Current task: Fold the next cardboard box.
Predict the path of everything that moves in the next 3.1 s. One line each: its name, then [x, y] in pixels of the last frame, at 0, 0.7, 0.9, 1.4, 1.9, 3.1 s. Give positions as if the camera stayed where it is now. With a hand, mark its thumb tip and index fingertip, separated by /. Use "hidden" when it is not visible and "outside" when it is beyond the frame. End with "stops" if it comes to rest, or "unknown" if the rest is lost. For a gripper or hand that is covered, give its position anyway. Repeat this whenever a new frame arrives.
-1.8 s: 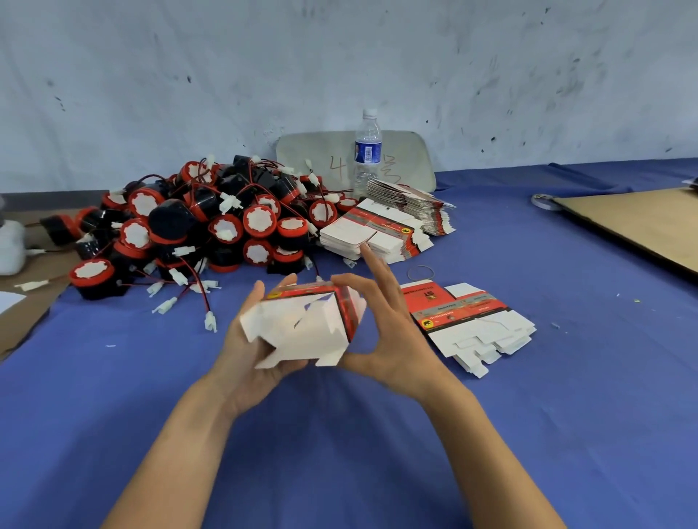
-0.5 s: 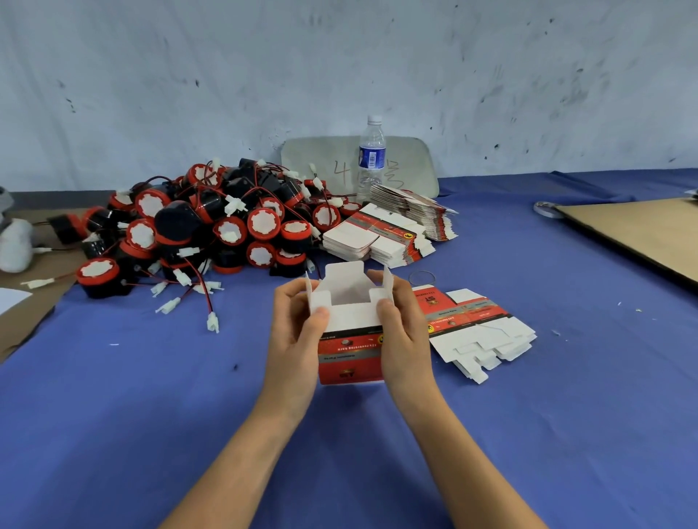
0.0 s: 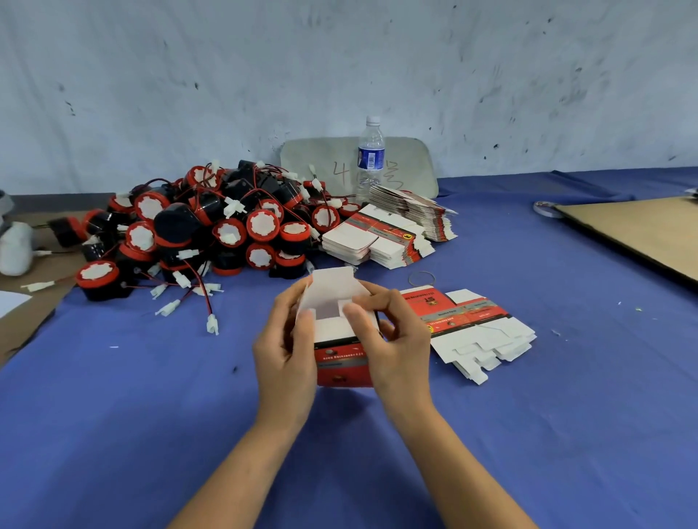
red and white cardboard box: [344, 336] [354, 331] [351, 328] [353, 334] [350, 326] [352, 324]
left hand: [308, 307]/[316, 277] [351, 318]/[358, 297] [372, 339]/[364, 297] [392, 363]/[326, 278] [371, 365]/[308, 273] [370, 364]/[316, 269]
right hand: [347, 306]/[351, 308] [376, 291]/[374, 282] [363, 290]/[358, 274] [343, 314]/[345, 276] [353, 309]/[347, 281] [351, 308]/[349, 275]

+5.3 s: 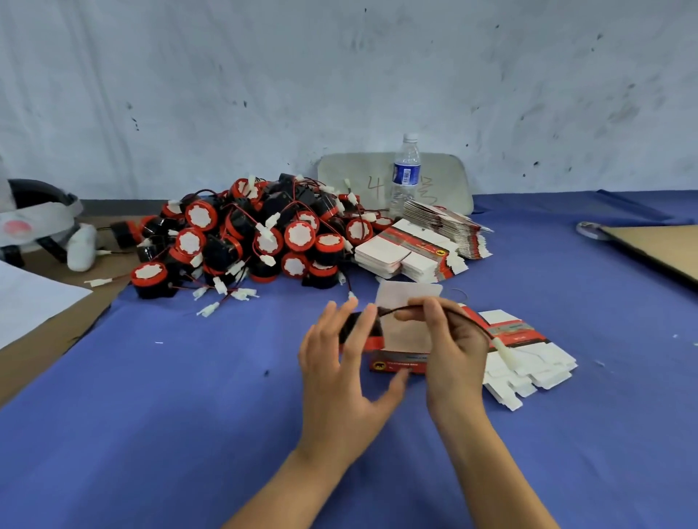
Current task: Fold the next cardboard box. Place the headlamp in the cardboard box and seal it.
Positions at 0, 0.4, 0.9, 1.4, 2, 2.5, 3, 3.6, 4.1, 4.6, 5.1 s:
red and white cardboard box: [401, 340] [401, 340] [401, 340] [398, 355] [379, 346] [382, 343] [383, 333] [384, 347] stops
red and black headlamp: [362, 332] [373, 335] [397, 315] [388, 323] [408, 320] [385, 337] [380, 332] [374, 342] stops
left hand: [406, 365]/[370, 300] [374, 345]/[356, 310] [389, 357]/[372, 295] [411, 367]/[364, 307] [402, 366]/[373, 339] [402, 365]/[374, 336] [370, 360]/[387, 317] [396, 357]/[366, 337] [384, 361]/[388, 356] [385, 359]/[389, 347] [382, 360]/[400, 332]
right hand: [422, 300]/[403, 306] [443, 290]/[429, 290] [361, 339]/[395, 286] [379, 332]/[395, 284] [392, 321]/[411, 295] [394, 332]/[393, 342] [385, 340]/[383, 335] [426, 298]/[428, 299] [412, 304]/[421, 311] [414, 323]/[409, 322] [407, 329]/[400, 332]

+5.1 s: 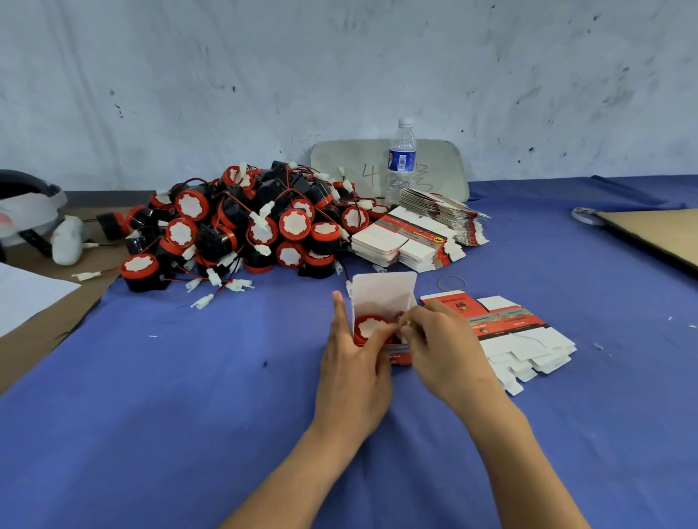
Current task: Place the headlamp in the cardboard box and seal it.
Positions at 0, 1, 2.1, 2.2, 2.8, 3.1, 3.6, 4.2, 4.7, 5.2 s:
red and white cardboard box: [384, 333] [392, 330] [389, 333] [389, 334] [390, 326] [391, 325] [393, 327] [371, 322] [381, 334] [387, 339]
red and black headlamp: [373, 330] [385, 330] [389, 329] [390, 328] [393, 327] [395, 327] [397, 326] hidden hidden hidden
left hand: [382, 349]/[400, 320] [392, 353]/[407, 334] [384, 340]/[383, 324] [383, 342]/[382, 324] [376, 353]/[394, 320] [398, 357]/[399, 312] [409, 366]/[407, 325] [381, 348]/[381, 318] [384, 344]/[390, 322] [406, 361]/[400, 348]
right hand: [407, 316]/[400, 320] [410, 321]/[412, 301] [409, 318]/[401, 317] [409, 317]/[405, 320] [399, 323]/[395, 320] [410, 328]/[401, 342] [415, 324]/[405, 340] [385, 318]/[386, 286] [398, 331]/[381, 302] [386, 315]/[383, 303]

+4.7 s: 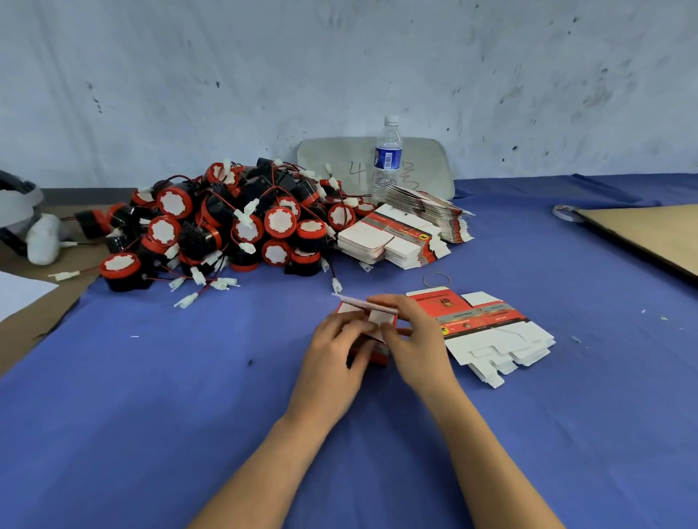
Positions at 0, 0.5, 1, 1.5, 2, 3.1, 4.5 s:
left hand: [370, 340]/[375, 318] [391, 356]/[385, 344] [347, 326]/[348, 315] [338, 327]/[351, 319] [334, 327]/[348, 326] [349, 328]/[349, 333] [381, 324]/[353, 296]
right hand: [383, 327]/[366, 298] [371, 311]/[368, 300] [362, 331]/[362, 318] [362, 332]/[364, 319] [369, 324]/[354, 319] [369, 327]/[366, 291] [377, 326]/[372, 295]

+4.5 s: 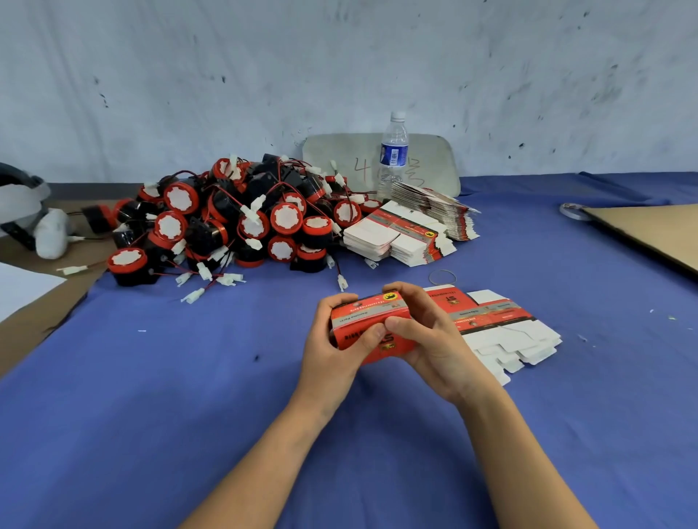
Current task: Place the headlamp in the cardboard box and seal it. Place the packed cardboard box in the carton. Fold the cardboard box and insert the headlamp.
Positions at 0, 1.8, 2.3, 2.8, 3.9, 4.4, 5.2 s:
red and white cardboard box: [372, 325] [570, 314] hidden hidden hidden hidden hidden
red and white cardboard box: [491, 322] [491, 322] [491, 322] [491, 322] [464, 271] [400, 296] [382, 313]
left hand: [388, 321]/[360, 293] [346, 311]/[354, 288] [337, 305]/[356, 296] [345, 306]/[368, 300] [382, 308]/[362, 276] [387, 326]/[353, 273] [395, 332]/[344, 277]
right hand: [384, 323]/[380, 292] [539, 297]/[511, 287] unknown

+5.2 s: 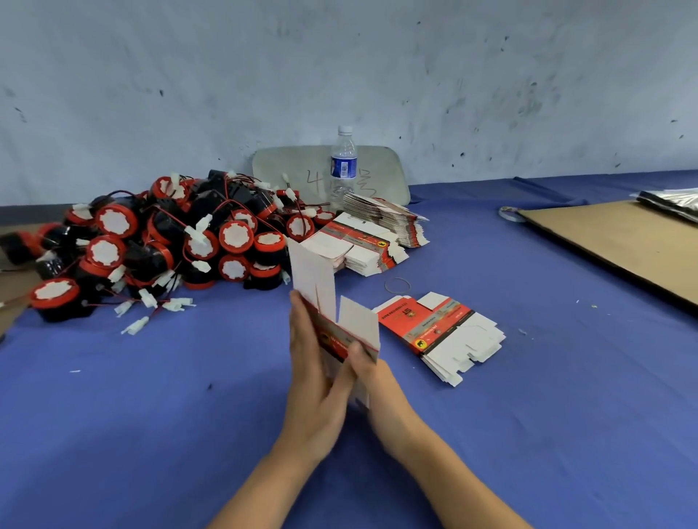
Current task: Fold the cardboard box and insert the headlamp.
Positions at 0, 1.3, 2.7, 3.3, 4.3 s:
red and white cardboard box: [336, 329] [325, 338] [350, 367] [360, 366] [359, 354]
left hand: [351, 347]/[297, 296] [256, 305]/[302, 297] [337, 352]/[320, 329] [344, 341]/[347, 311] [413, 396]/[295, 308]
right hand: [341, 346]/[317, 334] [344, 363]/[342, 307] [380, 336]/[387, 318] [381, 324]/[357, 335] [382, 336]/[373, 342]

